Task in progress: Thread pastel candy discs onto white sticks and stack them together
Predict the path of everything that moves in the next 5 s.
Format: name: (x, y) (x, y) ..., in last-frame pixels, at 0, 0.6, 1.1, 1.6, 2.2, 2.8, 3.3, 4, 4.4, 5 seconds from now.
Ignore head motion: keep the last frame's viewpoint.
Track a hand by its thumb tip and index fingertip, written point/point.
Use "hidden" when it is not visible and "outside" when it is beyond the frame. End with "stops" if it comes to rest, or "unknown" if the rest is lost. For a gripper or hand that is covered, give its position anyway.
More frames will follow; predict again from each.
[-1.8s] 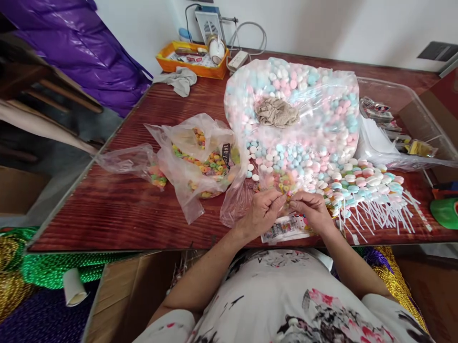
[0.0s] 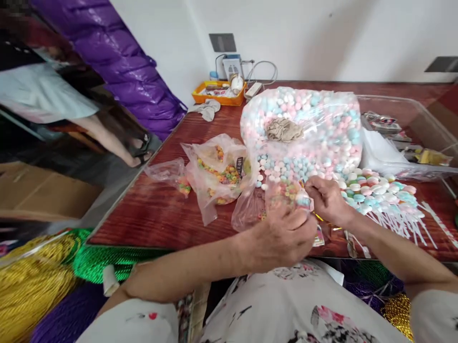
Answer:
wrapped pastel candy skewer: (303, 201) (236, 247) hidden hidden hidden hidden hidden hidden hidden hidden
pastel candy skewer on white stick: hidden hidden hidden hidden hidden (350, 243) (354, 245) (350, 236) (333, 239) (339, 233)
clear printed candy wrapper: hidden hidden (293, 238) (302, 226) (303, 228) (304, 229) stops
left hand: (299, 224)/(302, 223) (236, 250)/(247, 230) (235, 271)/(237, 263) (299, 239)/(301, 238) (296, 233)/(297, 236) (301, 238)/(305, 234) (300, 242)/(303, 238) (301, 232)/(296, 233) (301, 234)/(297, 234) (298, 235)/(295, 235)
right hand: (308, 198)/(308, 208) (234, 248)/(238, 250) (296, 224)/(289, 225) (348, 212)/(343, 211) (353, 212)/(344, 211) (361, 247)/(352, 246) (367, 250)/(358, 247) (386, 246)/(386, 244) (363, 248)/(361, 247) (383, 231)/(378, 233)

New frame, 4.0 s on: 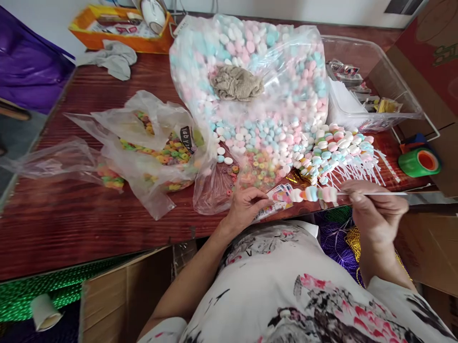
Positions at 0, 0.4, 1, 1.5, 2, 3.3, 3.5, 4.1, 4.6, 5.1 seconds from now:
pastel candy skewer on white stick: (318, 194) (303, 201) (308, 194) (300, 204) (284, 211) (275, 208) (271, 211) (276, 203) (270, 199) (271, 193)
clear printed candy wrapper: (276, 200) (275, 200) (274, 201) (278, 202) (274, 216) (267, 215) (266, 214) (273, 205) (266, 204) (264, 197)
left hand: (272, 201)/(268, 204) (272, 203)/(269, 204) (269, 206)/(266, 206) (276, 213)/(275, 212) (290, 233)/(294, 205) (282, 241)/(274, 224) (284, 240)/(278, 222) (289, 215)/(284, 191) (285, 219)/(276, 213) (267, 203)/(257, 204)
right hand: (350, 195)/(351, 193) (331, 203)/(329, 202) (348, 182)/(344, 185) (327, 202)/(323, 201) (307, 206)/(304, 204) (290, 202)/(285, 202) (284, 208)/(280, 211) (274, 201)/(277, 208) (276, 190)/(278, 196) (280, 184)/(290, 195)

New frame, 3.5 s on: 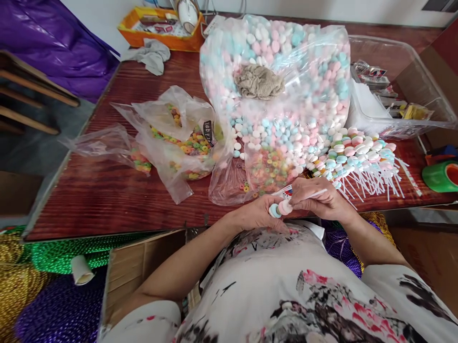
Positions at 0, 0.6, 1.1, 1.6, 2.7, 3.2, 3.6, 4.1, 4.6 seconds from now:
pastel candy skewer on white stick: (282, 208) (287, 200) (281, 196) (283, 190) (256, 206) (260, 207) (251, 207) (259, 211) (254, 221)
clear printed candy wrapper: (277, 210) (284, 202) (277, 200) (276, 193) (255, 207) (260, 208) (250, 210) (257, 215) (252, 224)
left hand: (292, 237)/(287, 219) (298, 213)/(295, 190) (295, 217)/(286, 211) (278, 200)/(267, 200) (277, 223)/(264, 219) (274, 221)/(275, 212) (260, 192)/(261, 203) (265, 195)/(263, 212) (269, 218)/(266, 228)
right hand: (295, 206)/(291, 209) (286, 198)/(288, 206) (289, 187)/(290, 194) (293, 182)/(302, 194) (263, 204)/(262, 203) (269, 199)/(268, 203) (264, 191)/(258, 179) (278, 196)/(268, 193) (273, 205)/(274, 208)

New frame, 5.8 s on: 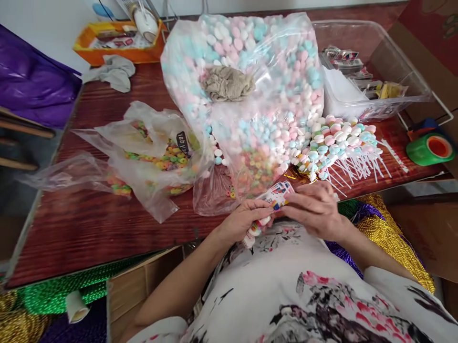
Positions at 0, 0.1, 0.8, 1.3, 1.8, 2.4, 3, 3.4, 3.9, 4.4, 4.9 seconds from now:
pastel candy skewer on white stick: (260, 224) (258, 229) (268, 223) (252, 209) (252, 199) (248, 197) (252, 197) (252, 207) (244, 245) (249, 241) (238, 176)
clear printed candy wrapper: (258, 227) (256, 232) hidden hidden hidden (246, 200) (249, 206) (251, 210) (241, 244) (247, 242) (238, 172)
left hand: (273, 211)/(269, 219) (276, 216)/(271, 223) (274, 214)/(275, 219) (266, 200)/(268, 206) (259, 196)/(264, 205) (247, 192)/(253, 198) (255, 196)/(259, 197) (257, 204)/(259, 211) (259, 253)/(256, 246) (246, 255)/(249, 232) (247, 185)/(257, 177)
right hand: (298, 210)/(286, 209) (286, 218)/(273, 217) (291, 202)/(290, 207) (303, 200)/(300, 204) (266, 194)/(254, 194) (258, 196)/(255, 196) (262, 198)/(256, 203) (261, 205)/(263, 210) (270, 241)/(263, 245) (264, 242)/(268, 241) (241, 197)/(251, 204)

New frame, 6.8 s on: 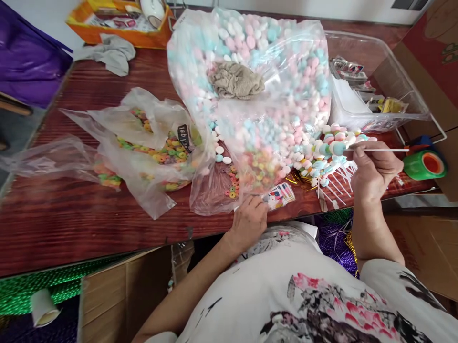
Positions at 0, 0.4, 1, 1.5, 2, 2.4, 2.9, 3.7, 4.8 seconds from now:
pastel candy skewer on white stick: (335, 149) (310, 181) (309, 190) (307, 190) (309, 192) (307, 195) (305, 196) (289, 198) (283, 199)
clear printed candy wrapper: (273, 199) (274, 199) (275, 200) (273, 201) (275, 200) (277, 200) (274, 201) (267, 206) (272, 205)
left hand: (263, 208)/(265, 213) (266, 209)/(269, 203) (271, 207)/(272, 203) (268, 209)/(269, 206) (277, 210)/(271, 205) (266, 206)/(271, 196) (260, 205)/(263, 207) (262, 203)/(257, 206) (272, 217)/(273, 200)
right hand: (355, 152)/(353, 150) (339, 177)/(338, 177) (338, 184)/(336, 184) (340, 186)/(336, 188) (340, 186)/(337, 189) (337, 189)/(334, 191) (334, 190)/(332, 192) (325, 186)/(322, 187) (306, 192)/(305, 193)

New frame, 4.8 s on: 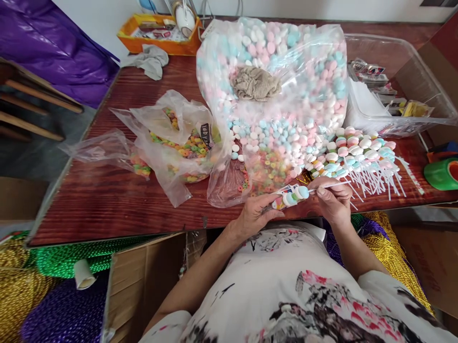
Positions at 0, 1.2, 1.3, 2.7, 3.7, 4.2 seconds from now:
pastel candy skewer on white stick: (294, 196) (279, 204) (278, 203) (268, 214) (282, 226) (274, 214)
clear printed candy wrapper: (283, 201) (277, 206) (277, 205) (265, 218) (280, 228) (272, 217)
left hand: (282, 214)/(284, 197) (298, 219)/(289, 212) (297, 217)/(289, 211) (275, 204)/(273, 221) (281, 218)/(285, 219) (289, 205)/(286, 213)
right hand: (317, 191)/(316, 192) (282, 202)/(284, 206) (283, 200)/(284, 203) (278, 200)/(279, 206) (298, 215)/(296, 222) (327, 204)/(326, 207)

